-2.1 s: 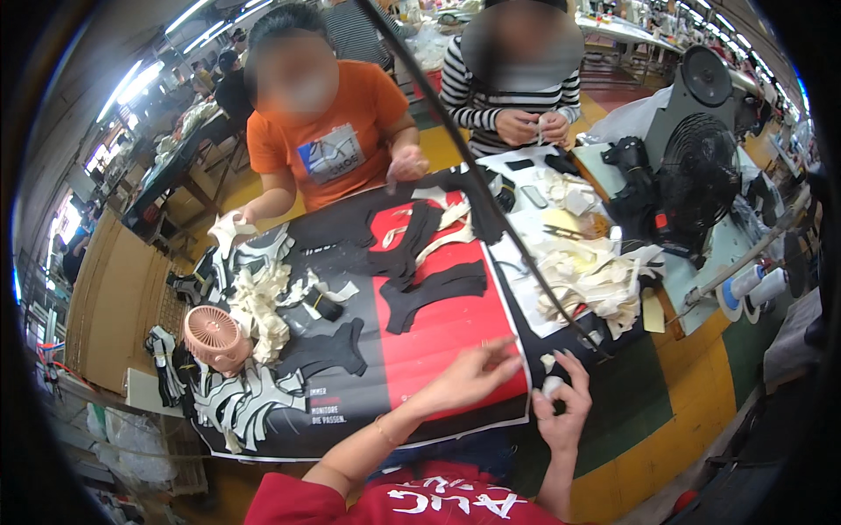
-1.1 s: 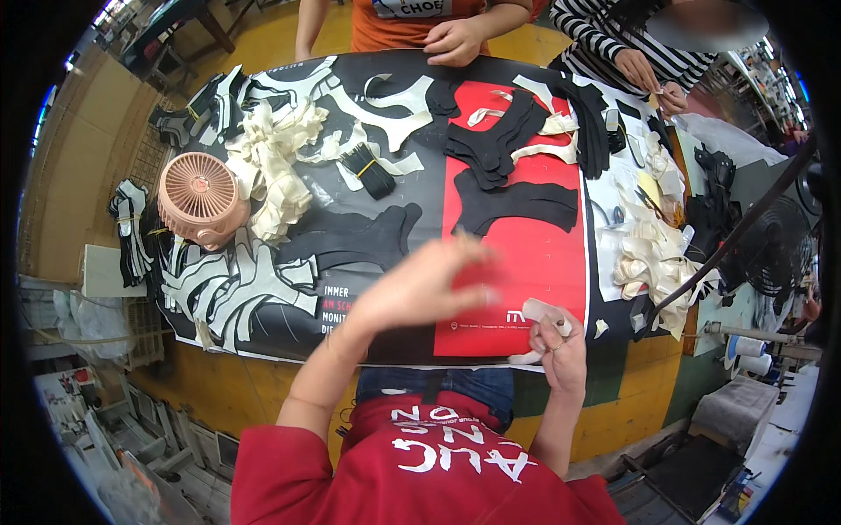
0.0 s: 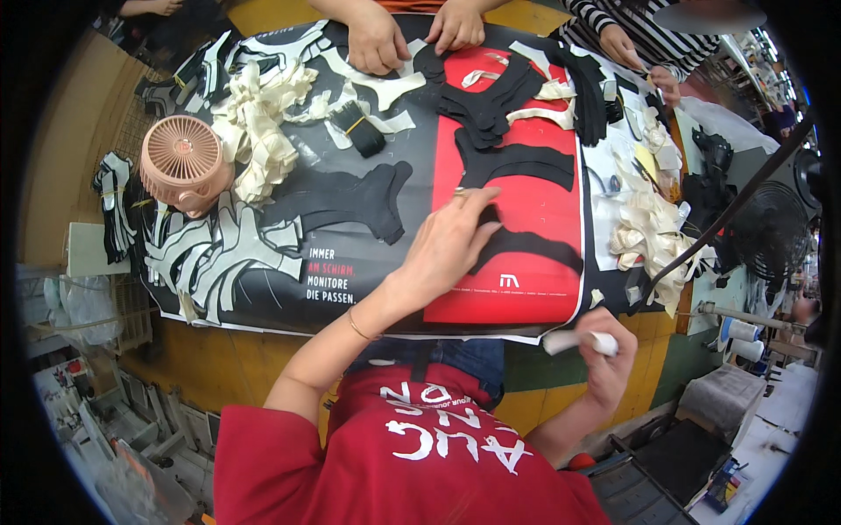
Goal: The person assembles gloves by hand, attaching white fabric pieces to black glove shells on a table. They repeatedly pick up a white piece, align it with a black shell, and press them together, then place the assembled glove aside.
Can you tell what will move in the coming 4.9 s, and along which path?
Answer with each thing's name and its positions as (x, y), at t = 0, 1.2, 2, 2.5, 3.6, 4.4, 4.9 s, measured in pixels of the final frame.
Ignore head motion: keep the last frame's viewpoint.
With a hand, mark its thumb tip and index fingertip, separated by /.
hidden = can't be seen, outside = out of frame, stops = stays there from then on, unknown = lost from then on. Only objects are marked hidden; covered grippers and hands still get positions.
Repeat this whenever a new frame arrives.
white Y-shaped fabric piece: (585, 343) (471, 247) (467, 246) (465, 242) (471, 230) (461, 229) (467, 233)
black Y-shaped glove shell: (502, 241) (467, 239) stops
left hand: (495, 224)/(497, 195) (440, 313)/(435, 275) (437, 310)/(441, 271) (435, 311)/(441, 271) (445, 260)/(461, 240) (437, 240)/(449, 209) (448, 244)/(452, 201)
right hand: (574, 341)/(577, 330) (476, 249)/(465, 240) (476, 247)/(463, 237) (468, 236)/(473, 225) (465, 234)/(478, 202) (460, 234)/(477, 202) (486, 240)/(508, 226)

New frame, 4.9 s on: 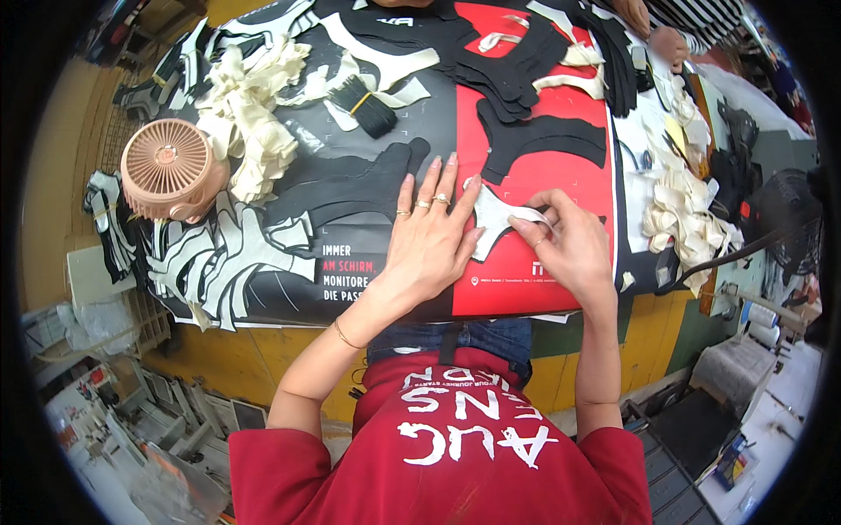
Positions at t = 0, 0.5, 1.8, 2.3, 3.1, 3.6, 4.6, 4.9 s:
white Y-shaped fabric piece: (494, 215) (494, 220) (494, 231) (492, 230) (503, 207) (506, 170) (538, 288) (513, 267)
left hand: (473, 228)/(475, 180) (499, 282)/(504, 215) (492, 327)/(515, 249) (482, 337)/(499, 232) (507, 310)/(500, 242) (527, 299)/(502, 235) (511, 295)/(505, 283) (488, 287)/(475, 266)
right hand: (515, 224)/(538, 207) (519, 221)/(541, 224) (519, 228)/(537, 235) (520, 237)/(538, 238) (513, 202)/(523, 229) (560, 178)/(548, 195) (535, 300)/(522, 278) (499, 273)/(498, 263)

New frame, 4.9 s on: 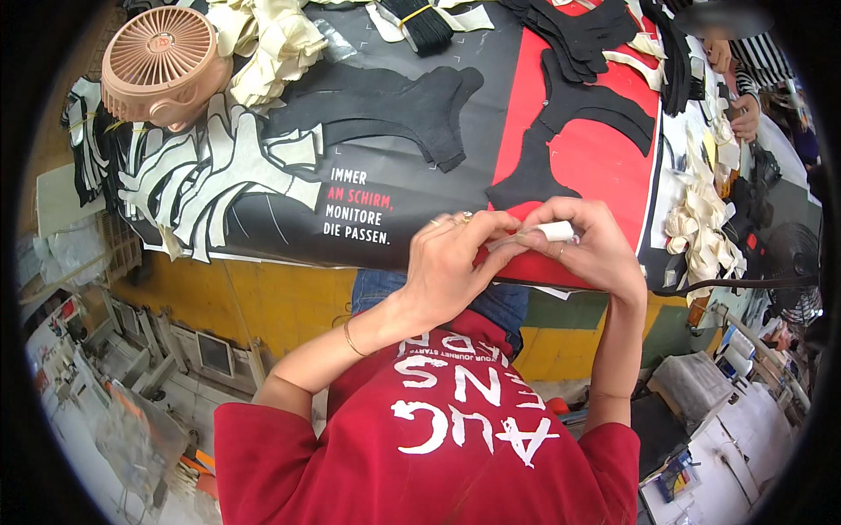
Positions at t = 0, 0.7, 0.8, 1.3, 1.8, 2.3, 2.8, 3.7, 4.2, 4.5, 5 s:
white Y-shaped fabric piece: (545, 232) (528, 192) (529, 192) (525, 192) (526, 188) (522, 187) (525, 181) (515, 174) (510, 197) (505, 203) (490, 201)
left hand: (513, 248)/(506, 223) (484, 243)/(489, 214) (483, 243)/(489, 213) (485, 244)/(497, 208) (483, 242)/(494, 207) (491, 245)/(496, 213) (504, 176)/(530, 155) (499, 175)/(511, 141) (517, 263)/(531, 186) (510, 277)/(529, 192) (502, 279)/(526, 201)
right hand: (528, 236)/(528, 225) (522, 191)/(530, 188) (521, 191)/(529, 187) (520, 190)/(528, 185) (541, 178)/(555, 181) (533, 176)/(553, 183) (522, 173)/(561, 152) (524, 172)/(559, 163) (539, 201)/(559, 207) (550, 213)/(570, 220) (555, 210)/(582, 225)

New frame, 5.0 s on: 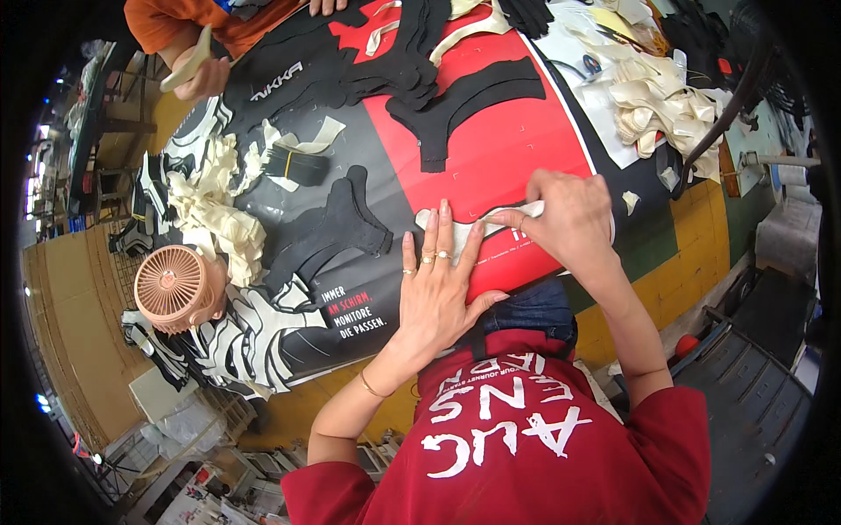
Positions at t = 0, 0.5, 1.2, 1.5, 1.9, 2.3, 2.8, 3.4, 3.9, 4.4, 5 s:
white Y-shaped fabric piece: (459, 236) (436, 258) (428, 263) (441, 275) (446, 271) (464, 247) (446, 254) (377, 301) (232, 348) hidden hidden
black Y-shaped glove shell: (461, 239) (441, 261) (433, 265) (445, 277) (448, 273) (464, 250) (448, 253) (386, 275) (232, 350) hidden hidden
black Y-shaped glove shell: (438, 122) (438, 122) (438, 122) (438, 122) (438, 122) (438, 122) (438, 122) (438, 122) (438, 122) (438, 122) (445, 171)
black Y-shaped glove shell: hidden hidden hidden hidden hidden hidden hidden hidden hidden (456, 106) (454, 164)
left hand: (502, 294)/(475, 222) (520, 306)/(470, 234) (530, 283)/(488, 219) (538, 262)/(507, 199) (546, 264)/(514, 196) (560, 246)/(522, 184) (541, 238)/(486, 188) (411, 287)/(397, 281) (226, 344)/(190, 353) (492, 189)/(472, 136) (484, 212)/(458, 160)
right hand: (507, 209)/(542, 202) (519, 203)/(530, 178) (524, 199)/(552, 171) (525, 200)/(549, 176) (533, 203)/(540, 186) (566, 165)/(566, 139) (563, 157)/(566, 142) (557, 164)/(558, 153) (545, 177)/(546, 169) (543, 187)/(544, 181) (636, 105)/(644, 97)

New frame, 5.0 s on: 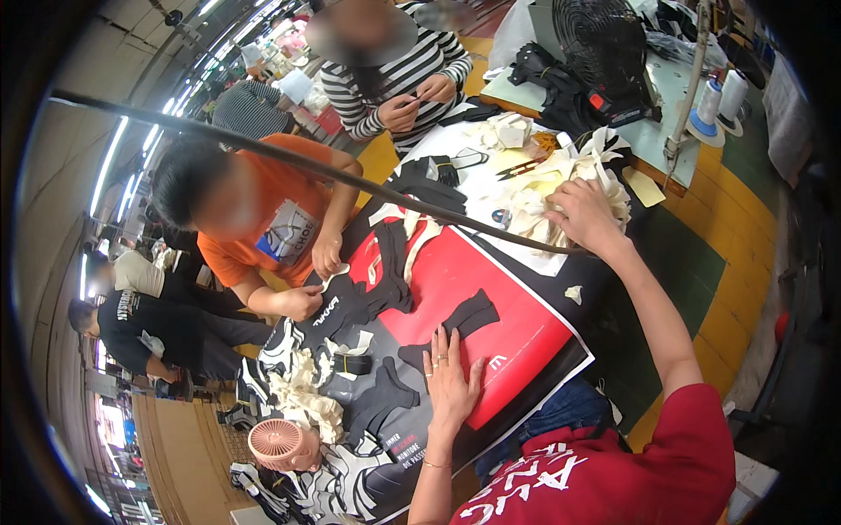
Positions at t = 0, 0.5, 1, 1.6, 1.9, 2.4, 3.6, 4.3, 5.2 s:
black Y-shaped glove shell: (444, 341) (444, 339) (434, 353) (434, 353) (434, 353) (434, 353) (434, 353) (437, 354) (480, 368)
black Y-shaped glove shell: (447, 335) (446, 332) (410, 337) stops
white Y-shaped fabric piece: hidden hidden (552, 206) (576, 169) (549, 191) (694, 166) (536, 341) (459, 326) (514, 334)
left hand: (483, 357)/(452, 331) (486, 349)/(465, 323) (561, 264)/(550, 225) (569, 244)/(539, 208) (565, 212)/(545, 199) (551, 211)/(515, 188) (507, 397)/(477, 372) (494, 405)/(475, 389) (460, 386)/(440, 367)
right hand: (549, 214)/(553, 201) (556, 223)/(563, 212) (548, 206)/(552, 202) (583, 155)/(579, 165) (560, 183)/(560, 193) (728, 128)/(723, 141) (528, 344)/(525, 342) (458, 352)/(450, 323) (509, 371)/(504, 345)

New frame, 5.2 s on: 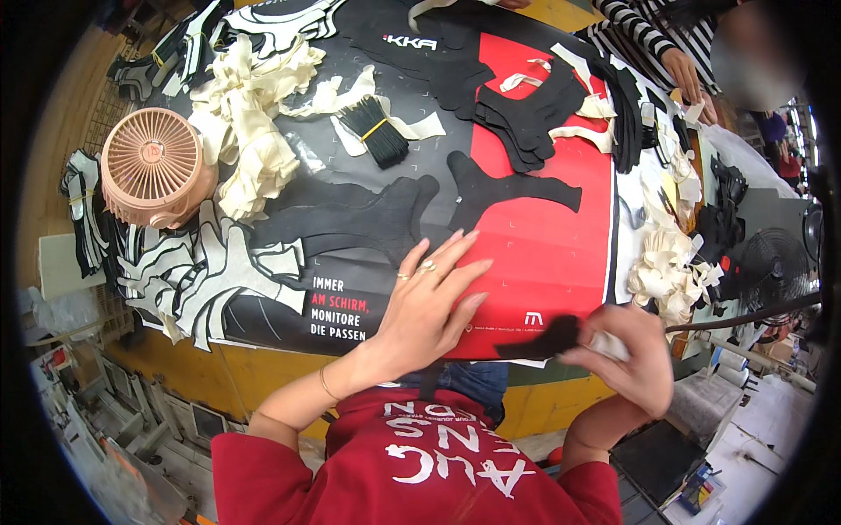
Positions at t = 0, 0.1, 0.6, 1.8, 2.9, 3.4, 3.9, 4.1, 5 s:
black Y-shaped glove shell: (557, 339) (505, 294) (489, 269) (489, 269) (489, 269) (489, 269) (489, 269) (489, 269) (475, 273)
white Y-shaped fabric piece: (608, 345) (557, 293) (536, 288) (488, 290) (489, 280) (486, 280) (488, 274) (488, 273) (472, 269)
left hand: (475, 301)/(480, 262) (464, 312)/(470, 278) (477, 351)/(483, 300) (457, 346)/(455, 311) unknown
right hand: (562, 360)/(583, 334) (525, 318)/(546, 282) (533, 300)/(544, 246) (507, 291)/(492, 280) (504, 276)/(508, 269) (496, 271)/(510, 266) (492, 268)/(516, 243) (490, 270)/(515, 243) (531, 284)/(542, 269)

